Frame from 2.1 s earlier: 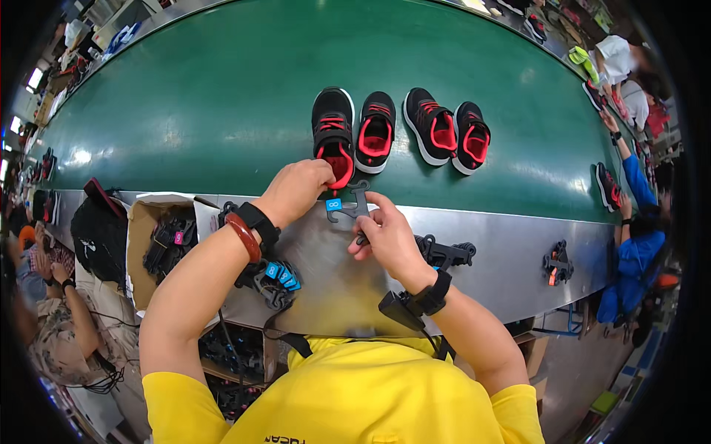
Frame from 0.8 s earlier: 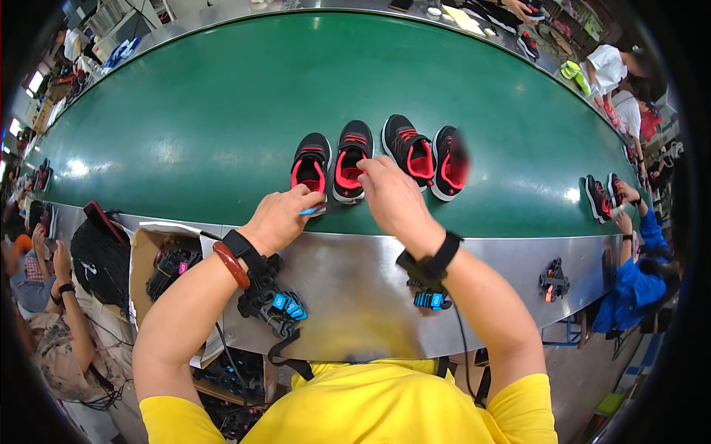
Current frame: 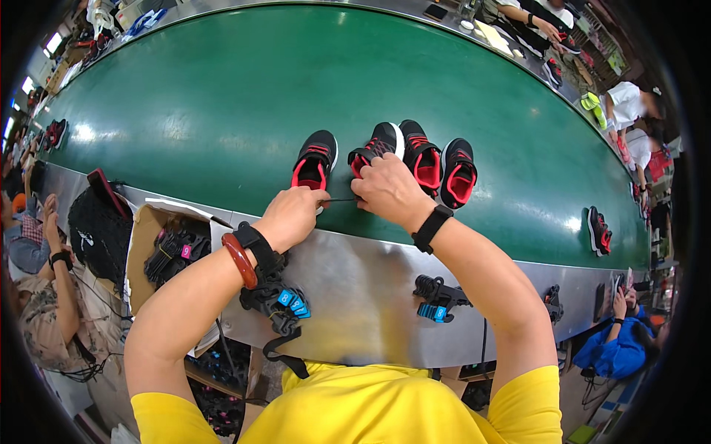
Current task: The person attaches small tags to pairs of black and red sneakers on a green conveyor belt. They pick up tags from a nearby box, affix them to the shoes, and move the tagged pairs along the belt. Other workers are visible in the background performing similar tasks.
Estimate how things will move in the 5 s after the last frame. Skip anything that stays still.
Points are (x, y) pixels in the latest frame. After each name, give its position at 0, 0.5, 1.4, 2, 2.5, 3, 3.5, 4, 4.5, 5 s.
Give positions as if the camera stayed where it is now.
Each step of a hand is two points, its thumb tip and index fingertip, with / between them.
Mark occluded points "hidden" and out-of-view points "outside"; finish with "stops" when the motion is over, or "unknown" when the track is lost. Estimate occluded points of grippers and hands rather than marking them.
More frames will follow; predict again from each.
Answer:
black and red sneaker: (314, 164) (282, 149) (210, 139) stops
black and red sneaker: (377, 150) (298, 151) stops
black and red sneaker: (421, 155) (421, 155) (388, 155) (362, 152) (369, 149) (363, 153) (351, 156) (347, 154) (341, 137) (309, 129)
black and red sneaker: (458, 173) (458, 173) (458, 173) (458, 173) (432, 161) (438, 160) (449, 161) (437, 159) (376, 144) (376, 144)
black shoe hanger with blue tag: (337, 201) (209, 174) stops
black shoe hanger with blue tag: hidden hidden (464, 261) (419, 217) (419, 186) (422, 183) (411, 185) (407, 191) (388, 197) (388, 197)
left hand: (316, 206)/(324, 199) (290, 199)/(318, 178) (381, 202)/(386, 197) (370, 194)/(376, 184) (384, 200)/(383, 190) (385, 191)/(390, 183) (371, 195)/(375, 191) (369, 194)/(381, 186) (331, 200)/(364, 173) (385, 286)/(408, 265)
right hand: (360, 203)/(366, 190) (413, 228)/(408, 219) (453, 271)/(448, 254) (411, 229)/(396, 209) (431, 195)/(420, 179) (423, 202)/(433, 187) (429, 199)/(446, 185) (415, 199)/(423, 185) (441, 219)/(441, 198) (465, 255)/(462, 251)

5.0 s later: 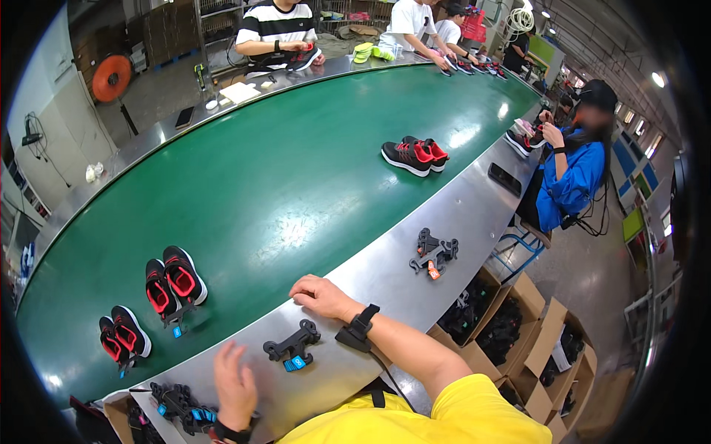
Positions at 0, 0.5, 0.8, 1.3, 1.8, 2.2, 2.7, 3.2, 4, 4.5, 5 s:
black and red sneaker: hidden (333, 179) (333, 179) (333, 179) (333, 179) (324, 191) (306, 199) (240, 252) (193, 298) stops
black and red sneaker: hidden (368, 153) (368, 153) (368, 153) (360, 157) (350, 182) (330, 188) (256, 235) (208, 292) stops
left hand: (245, 370)/(242, 347) (272, 365)/(260, 347) (270, 367)/(260, 349) (269, 366)/(263, 350) (280, 371)/(272, 356) (287, 360)/(279, 347) (291, 353)/(282, 342) (289, 347)/(283, 336) (289, 347)/(283, 339) (286, 351)/(282, 344) (219, 331)/(222, 322)
right hand: (295, 299)/(294, 296) (300, 293)/(296, 293) (301, 290)/(298, 293) (329, 210)/(329, 203) (373, 184)/(375, 184) (363, 189)/(356, 174) (325, 205)/(331, 193) (279, 254)/(270, 235) (320, 331)/(298, 305) (326, 351)/(295, 326) (307, 353)/(283, 336)

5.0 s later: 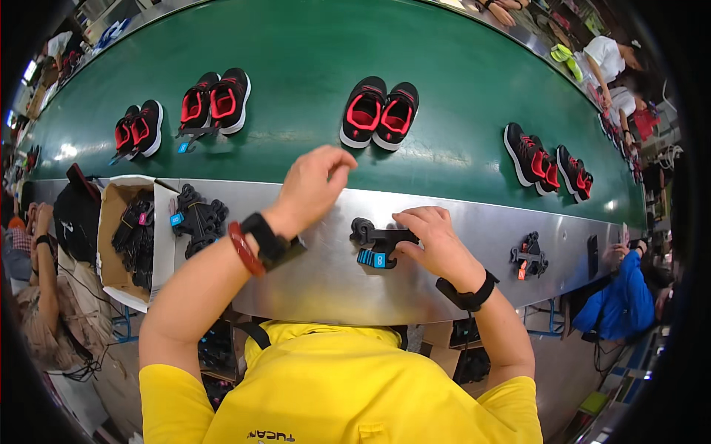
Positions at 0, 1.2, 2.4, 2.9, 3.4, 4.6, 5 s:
black and red sneaker: (363, 111) (342, 95) (341, 94) (336, 95) (303, 105) (289, 97) (288, 96)
black and red sneaker: (396, 115) (396, 115) (399, 85) (400, 86) (333, 100) (320, 86) (318, 85)
black shoe hanger with blue tag: (383, 235) (381, 141) (363, 134) (358, 137) (324, 143) (304, 148) (300, 147)
left hand: (341, 170)/(349, 163) (334, 159)/(335, 147) (323, 155)/(342, 144) (324, 155)/(340, 148) (315, 152)/(317, 148) (295, 160)/(296, 155) (290, 161)/(292, 157)
right hand: (402, 250)/(397, 218) (385, 165)/(374, 154) (379, 152)/(388, 138) (374, 153)/(380, 143) (359, 145)/(355, 132) (344, 149)/(337, 135) (342, 151)/(333, 135)

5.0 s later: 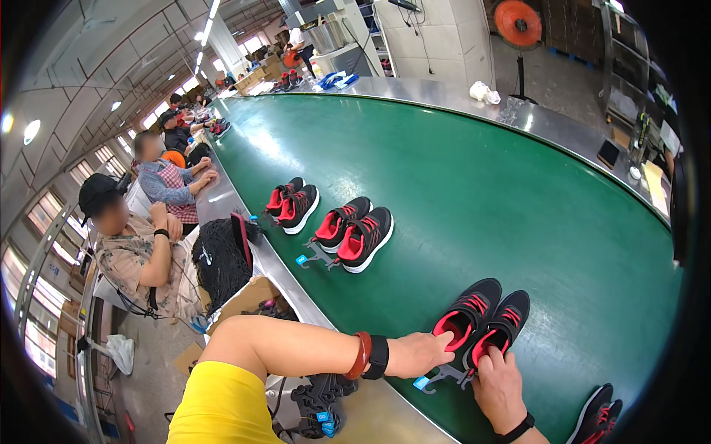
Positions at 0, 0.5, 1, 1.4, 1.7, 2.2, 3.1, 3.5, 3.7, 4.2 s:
black and red sneaker: (467, 314) (465, 312) (461, 309) (457, 307) (455, 305) (439, 275) (397, 245) stops
black and red sneaker: (499, 329) (502, 331) (503, 332) (504, 332) (502, 336) (507, 359) stops
black and red sneaker: (593, 415) (593, 415) (593, 415) (593, 415) (593, 415) (593, 415) (582, 409) (563, 398) stops
black shoe hanger with blue tag: (441, 376) (443, 377) (441, 377) (441, 376) (439, 376) (427, 357) (441, 381) stops
left hand: (430, 362)/(435, 358) (432, 362)/(440, 356) (427, 360)/(442, 353) (423, 359)/(440, 353) (422, 357)/(439, 351) (408, 337)/(440, 331) (557, 432)/(565, 427) (528, 430)/(531, 430) stops
right hand: (479, 381)/(483, 366) (472, 387)/(481, 365) (468, 387)/(479, 363) (468, 388)/(478, 361) (467, 387)/(476, 355) (509, 443)/(522, 424) outside outside outside outside

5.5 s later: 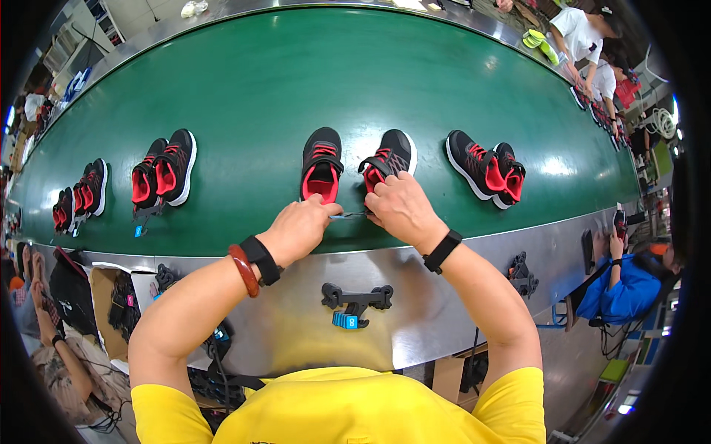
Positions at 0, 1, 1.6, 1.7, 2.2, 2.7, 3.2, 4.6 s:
black and red sneaker: (322, 166) (275, 152) (251, 163) (251, 163) (233, 169) stops
black and red sneaker: (388, 161) (313, 157) (301, 159) (301, 159) (275, 171) stops
black and red sneaker: (474, 164) (458, 171) (353, 164) (352, 164) (337, 171) (335, 163) (321, 165) (328, 164)
black and red sneaker: (508, 175) (496, 168) (391, 148) (390, 148) (374, 155) (374, 155) (374, 155) (389, 154)
black shoe hanger with blue tag: (349, 215) (286, 212) (268, 218) (267, 219) (256, 221) (239, 225) stops
black shoe hanger with blue tag: hidden hidden hidden hidden hidden (350, 315) (368, 226) (359, 200)
left hand: (321, 220)/(334, 210) (259, 207)/(271, 200) (273, 205)/(282, 197) (271, 204)/(282, 196) (261, 203)/(276, 192) (330, 199)/(336, 189) (328, 220)/(329, 212) (313, 215)/(332, 200)
right hand: (370, 215)/(375, 204) (450, 205)/(466, 198) (369, 194)/(384, 182) (367, 195)/(381, 181) (357, 302)/(350, 287) (360, 302)/(359, 293) (370, 239)/(362, 218) (371, 207)/(378, 196)

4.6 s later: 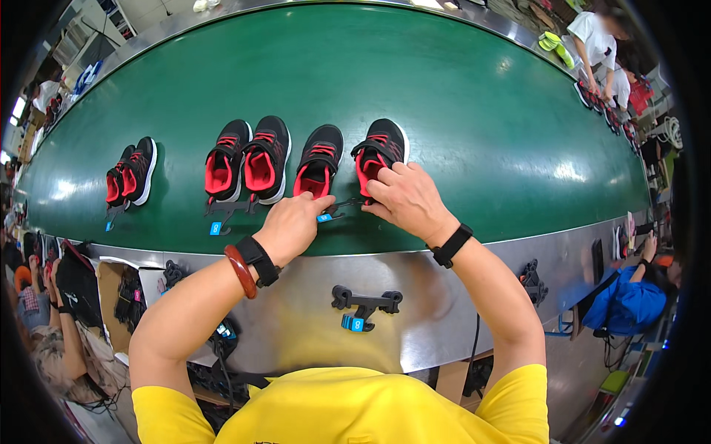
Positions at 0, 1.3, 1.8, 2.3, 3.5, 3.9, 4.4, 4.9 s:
black and red sneaker: (318, 164) (176, 267) stops
black and red sneaker: (380, 155) (217, 295) stops
black shoe hanger with blue tag: (341, 209) (186, 349) stops
bunch of black hangers with orange tags: (531, 283) (531, 283) (531, 283) (502, 290) (492, 296) (503, 289) (504, 288) (503, 278)
left hand: (310, 214)/(330, 198) (299, 309)/(310, 290) (258, 317)/(264, 310) (257, 313)/(266, 312) (262, 318)/(271, 318) stops
right hand: (370, 207)/(378, 195) (382, 262)/(388, 233) (380, 262)/(384, 245) (517, 297)/(514, 283) (482, 303)/(491, 292) (506, 287)/(514, 283) (518, 290)/(527, 265) (513, 288)/(516, 268)

